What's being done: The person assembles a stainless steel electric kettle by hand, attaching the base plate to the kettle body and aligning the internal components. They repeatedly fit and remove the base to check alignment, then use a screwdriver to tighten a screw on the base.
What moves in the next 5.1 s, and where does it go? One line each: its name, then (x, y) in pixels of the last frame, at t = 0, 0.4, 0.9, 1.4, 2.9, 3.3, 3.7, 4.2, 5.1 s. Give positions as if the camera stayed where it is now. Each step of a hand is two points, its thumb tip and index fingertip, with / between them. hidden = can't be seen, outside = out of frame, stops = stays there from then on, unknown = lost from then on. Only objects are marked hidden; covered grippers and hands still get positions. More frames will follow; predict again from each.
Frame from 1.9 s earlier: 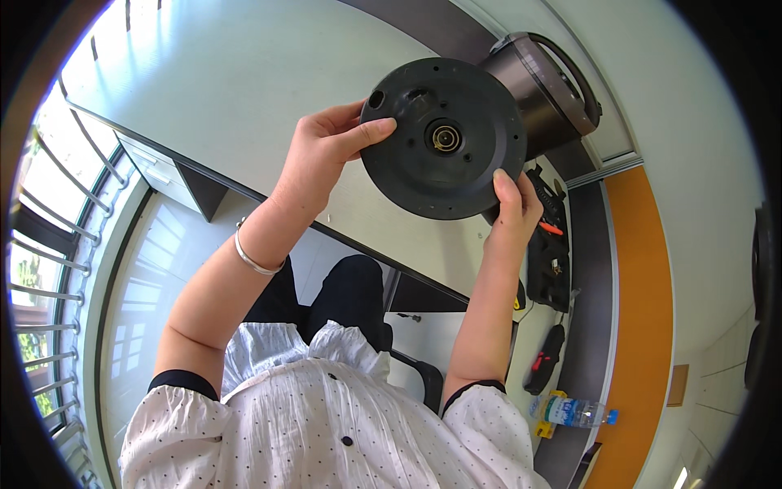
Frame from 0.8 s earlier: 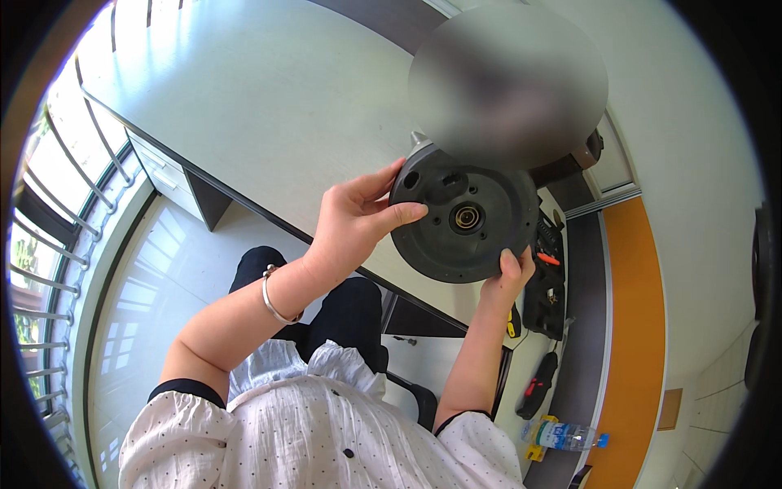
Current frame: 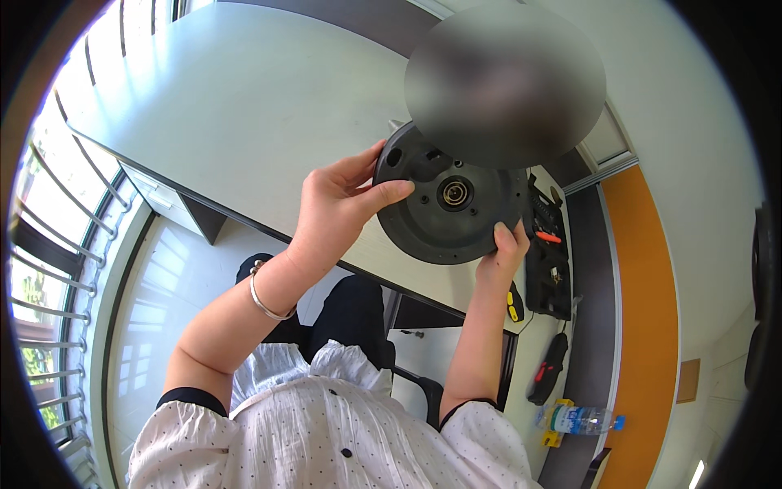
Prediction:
stainless steel electric kettle with black base plate: (452, 191) (455, 188) (452, 183) (454, 180) (421, 182) (430, 191) (417, 183) (404, 172) (384, 173)
left hand: (407, 185)/(391, 144) (417, 182)/(400, 141) (417, 178)/(403, 143) (420, 176)/(406, 141) (347, 226)/(396, 121) (383, 218)/(457, 165) (373, 209)/(430, 149) (353, 203)/(410, 129) (340, 216)/(399, 127)
right hand: (499, 227)/(492, 197) (499, 223)/(490, 196) (488, 220)/(489, 189) (491, 215)/(488, 185) (423, 236)/(458, 179) (415, 239)/(454, 180) (427, 242)/(478, 179) (439, 173)/(460, 169) (428, 166)/(437, 151)

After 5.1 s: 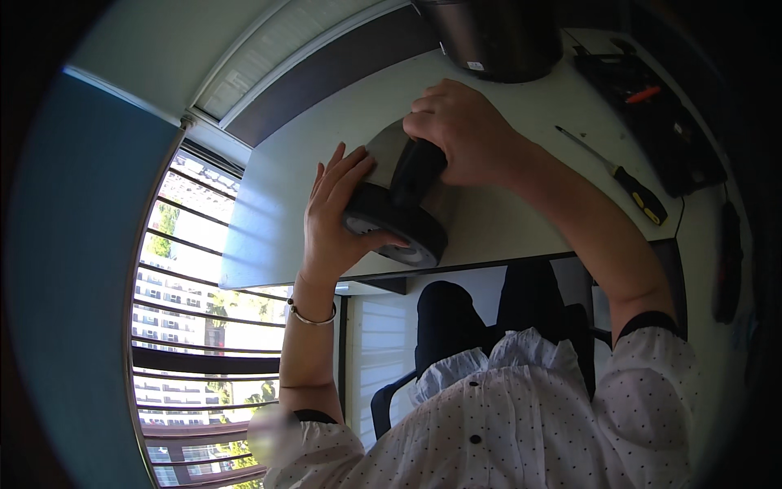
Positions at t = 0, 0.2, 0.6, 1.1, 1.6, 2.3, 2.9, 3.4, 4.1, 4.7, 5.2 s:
stainless steel electric kettle with black base plate: (401, 189) (403, 192) (401, 191) (399, 188) (387, 183) (382, 183) (377, 183) (373, 178) (402, 165) (422, 148) (403, 149)
left hand: (405, 238)/(373, 156) (407, 242)/(388, 159) (411, 231)/(380, 160) (411, 221)/(371, 164) (387, 220)/(370, 161) (378, 217)/(350, 158) (373, 215)/(340, 162) (379, 207)/(342, 159) (406, 223)/(351, 154) (424, 211)/(369, 139) (385, 189)/(348, 140)
right hand: (433, 151)/(422, 138) (434, 154)/(423, 140) (438, 158)/(410, 132) (431, 253)/(426, 147) (438, 235)/(419, 151) (423, 222)/(415, 153) (418, 210)/(419, 159) (416, 195)/(404, 126) (456, 182)/(435, 113) (475, 171)/(468, 112) (426, 161)/(432, 118)

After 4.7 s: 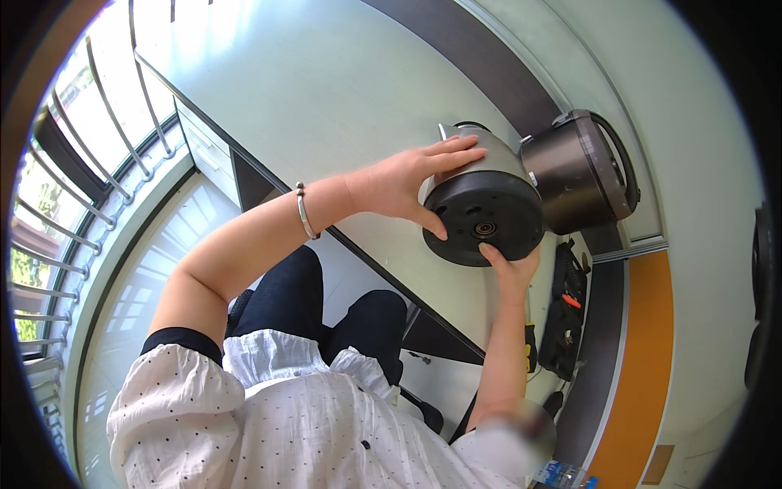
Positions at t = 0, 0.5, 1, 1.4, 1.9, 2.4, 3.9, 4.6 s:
stainless steel electric kettle with black base plate: (484, 196) (483, 184) (487, 183) (492, 179) (494, 180) (497, 180) stops
left hand: (439, 234)/(485, 151) (440, 187)/(462, 119) (445, 175)/(460, 120) (454, 153)/(456, 122) (454, 152)/(455, 125) (460, 147)/(460, 124) (473, 150)/(461, 118) (479, 153)/(454, 121)
right hand: (481, 243)/(519, 211) (486, 213)/(512, 193) (491, 211)/(512, 194) (493, 205)/(512, 192) (496, 205)/(513, 196) (500, 204)/(515, 195) (515, 207)/(512, 200) (522, 208)/(514, 203)

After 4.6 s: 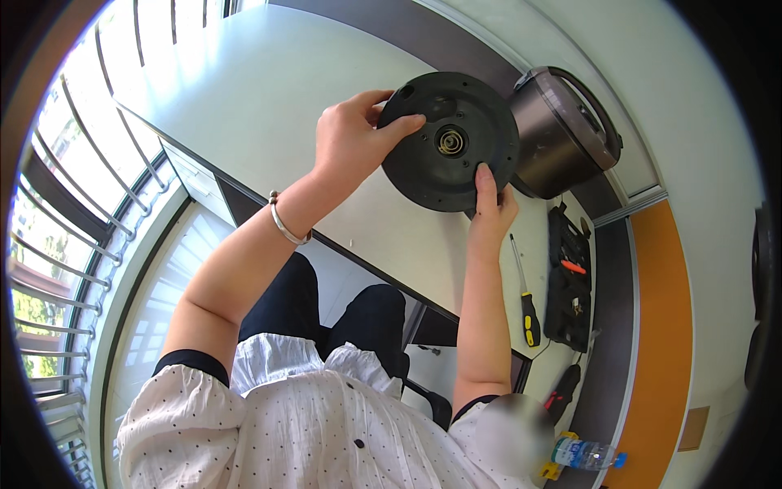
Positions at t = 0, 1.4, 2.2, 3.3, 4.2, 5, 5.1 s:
stainless steel electric kettle with black base plate: (450, 142) (432, 163) (424, 164) (423, 154) (430, 160) (428, 175) (429, 176)
left hand: (417, 121)/(392, 99) (399, 129)/(412, 97) (396, 127)/(402, 97) (388, 107)/(398, 90) (397, 114)/(403, 96) (393, 144)/(412, 104) (393, 147)/(413, 106)
right hand: (480, 168)/(476, 167) (472, 186)/(469, 180) (484, 192)/(472, 177) (493, 193)/(483, 164) (495, 196)/(489, 166) (472, 205)/(486, 172) (472, 206)/(486, 172)

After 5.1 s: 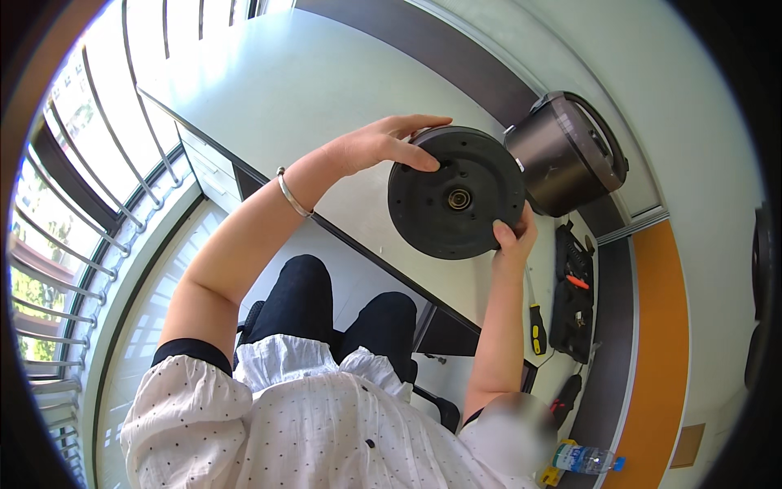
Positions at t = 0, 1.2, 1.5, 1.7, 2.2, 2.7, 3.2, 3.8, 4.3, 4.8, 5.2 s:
stainless steel electric kettle with black base plate: (457, 192) (467, 166) (469, 161) (470, 160) (472, 161) (471, 167) (464, 169) (457, 180) (451, 186) (462, 186) (465, 185)
left hand: (431, 164)/(445, 126) (449, 115)/(447, 125) (452, 121)/(446, 107) (429, 216)/(431, 93) (429, 218)/(443, 97) (423, 221)/(438, 103) (413, 220)/(431, 106) (403, 228)/(427, 117) (398, 230)/(422, 124) (405, 236)/(430, 122) (408, 234)/(431, 121)
right hand: (494, 222)/(506, 192) (508, 189)/(510, 173) (511, 187)/(509, 172) (512, 186)/(509, 172) (512, 186)/(510, 172) (507, 195)/(508, 180) (500, 195)/(504, 185) (489, 210)/(502, 193) (483, 219)/(500, 197) (498, 218)/(507, 200) (503, 217)/(507, 194)

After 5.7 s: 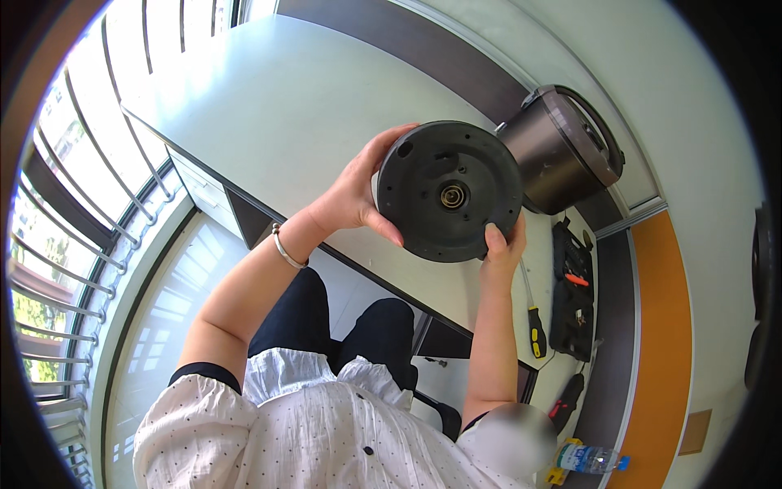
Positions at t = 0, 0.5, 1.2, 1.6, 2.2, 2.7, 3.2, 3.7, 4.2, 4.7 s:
left hand: (401, 249)/(414, 126) (400, 255)/(410, 129) (416, 266)/(419, 137) (414, 256)/(413, 130) (391, 239)/(395, 127) (408, 248)/(409, 131) (413, 248)/(411, 133) (411, 247)/(410, 135) (411, 245)/(414, 134) (403, 230)/(411, 133)
right hand: (488, 223)/(498, 201) (486, 229)/(498, 202) (504, 233)/(509, 195) (499, 224)/(504, 192) (479, 212)/(495, 190) (492, 228)/(503, 192) (495, 231)/(506, 194) (489, 230)/(500, 196) stops

